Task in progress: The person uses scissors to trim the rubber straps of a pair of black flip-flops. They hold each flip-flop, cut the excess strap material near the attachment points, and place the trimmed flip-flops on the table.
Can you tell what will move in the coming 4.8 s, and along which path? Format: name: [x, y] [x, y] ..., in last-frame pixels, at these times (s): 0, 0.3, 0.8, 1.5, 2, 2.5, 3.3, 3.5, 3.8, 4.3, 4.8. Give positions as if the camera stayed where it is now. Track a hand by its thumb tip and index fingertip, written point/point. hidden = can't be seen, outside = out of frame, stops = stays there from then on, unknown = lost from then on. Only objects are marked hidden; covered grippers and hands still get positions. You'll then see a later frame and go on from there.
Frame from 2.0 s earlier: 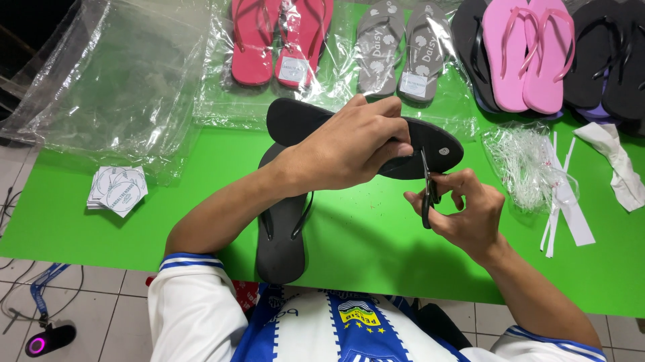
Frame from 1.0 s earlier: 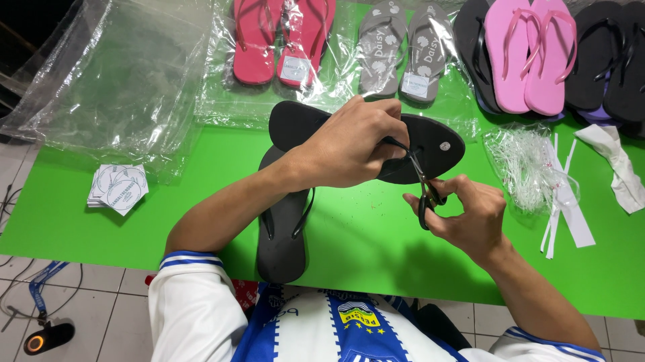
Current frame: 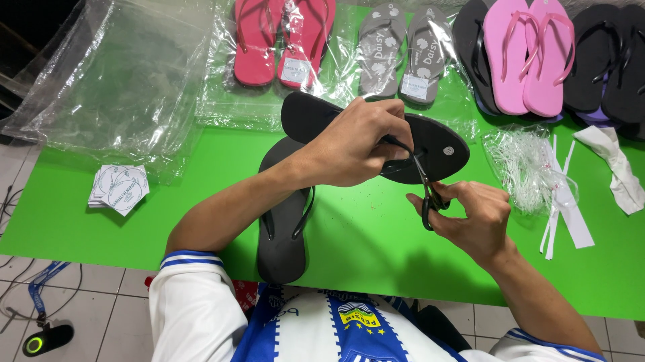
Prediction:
black flip-flop with a round sticker: [375, 139] [377, 140] [381, 139] [382, 140] [384, 138] [385, 141] [381, 142] [380, 142] [378, 143] [375, 143] [362, 149]
left hand: [402, 148]/[413, 154] [408, 146]/[414, 149] [410, 144]/[412, 148] [413, 145]/[415, 148] [415, 144]/[419, 144] [418, 147]/[418, 149] [408, 151]/[411, 153] [408, 151]/[412, 152] [406, 151]/[412, 152] [405, 150]/[408, 150] [403, 159]/[405, 158]
right hand: [414, 196]/[435, 190] [415, 198]/[439, 189] [417, 195]/[443, 189] [419, 193]/[444, 195] [418, 196]/[445, 189] [421, 193]/[447, 191] [424, 190]/[448, 189] [420, 192]/[446, 188] [421, 190]/[447, 187] [425, 192]/[446, 188] [417, 195]/[442, 189]

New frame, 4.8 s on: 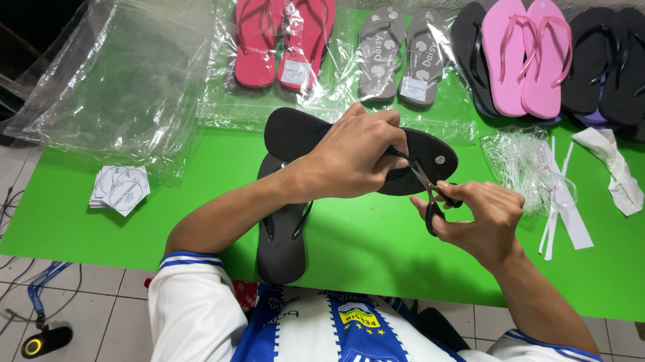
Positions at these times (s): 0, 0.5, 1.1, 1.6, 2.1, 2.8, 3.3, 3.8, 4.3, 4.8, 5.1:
black flip-flop with a round sticker: [362, 151] [374, 158] [375, 151] [401, 106] [386, 117] [384, 122] [406, 103] [404, 118] [410, 123] [415, 137] [419, 136]
black-handled scissors: [428, 190] [454, 185] [478, 168] [502, 169] [481, 170] [481, 166] [504, 158] [507, 171] [507, 172] [517, 158] [520, 156]
left hand: [403, 160]/[404, 159] [405, 171]/[405, 171] [431, 143]/[423, 135] [424, 147]/[406, 125] [421, 140]/[420, 130] [418, 111]/[426, 127] [395, 82]/[395, 75] [368, 99]/[376, 26] [374, 95]/[368, 73] [379, 107]/[367, 86] [369, 100]/[373, 88]
right hand: [417, 197]/[441, 191] [426, 187]/[470, 166] [446, 176]/[459, 166] [465, 167]/[479, 160] [446, 175]/[474, 158] [449, 167]/[464, 164] [478, 159]/[484, 164] [476, 173]/[484, 167] [474, 175]/[484, 166] [494, 163]/[490, 156] [497, 164]/[489, 166]

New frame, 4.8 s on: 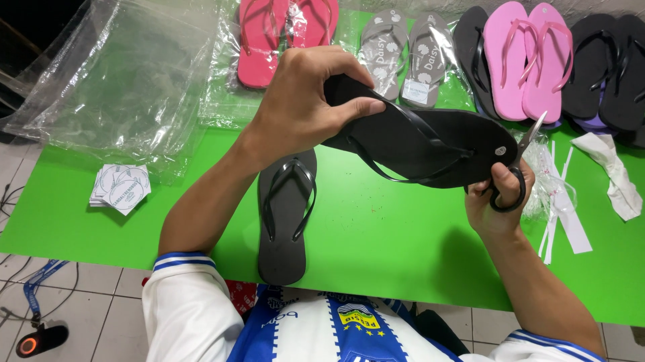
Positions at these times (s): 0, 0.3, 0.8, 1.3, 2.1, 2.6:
black flip-flop with a round sticker: [418, 138] [422, 137] [438, 141] [423, 119] [397, 133] [397, 148]
black-handled scissors: [518, 160] [521, 159] [530, 151] [522, 154] [501, 166] [505, 170]
left hand: [384, 108]/[372, 87] [374, 101]/[378, 88] [378, 179]/[388, 90] [411, 133]/[406, 128] [409, 172]/[405, 156] [381, 186]/[452, 133]
right hand: [495, 165]/[492, 158] [498, 166]/[491, 168] [508, 155]/[504, 152] [503, 158]/[498, 163] [472, 171]/[477, 169] [480, 175]/[482, 173]

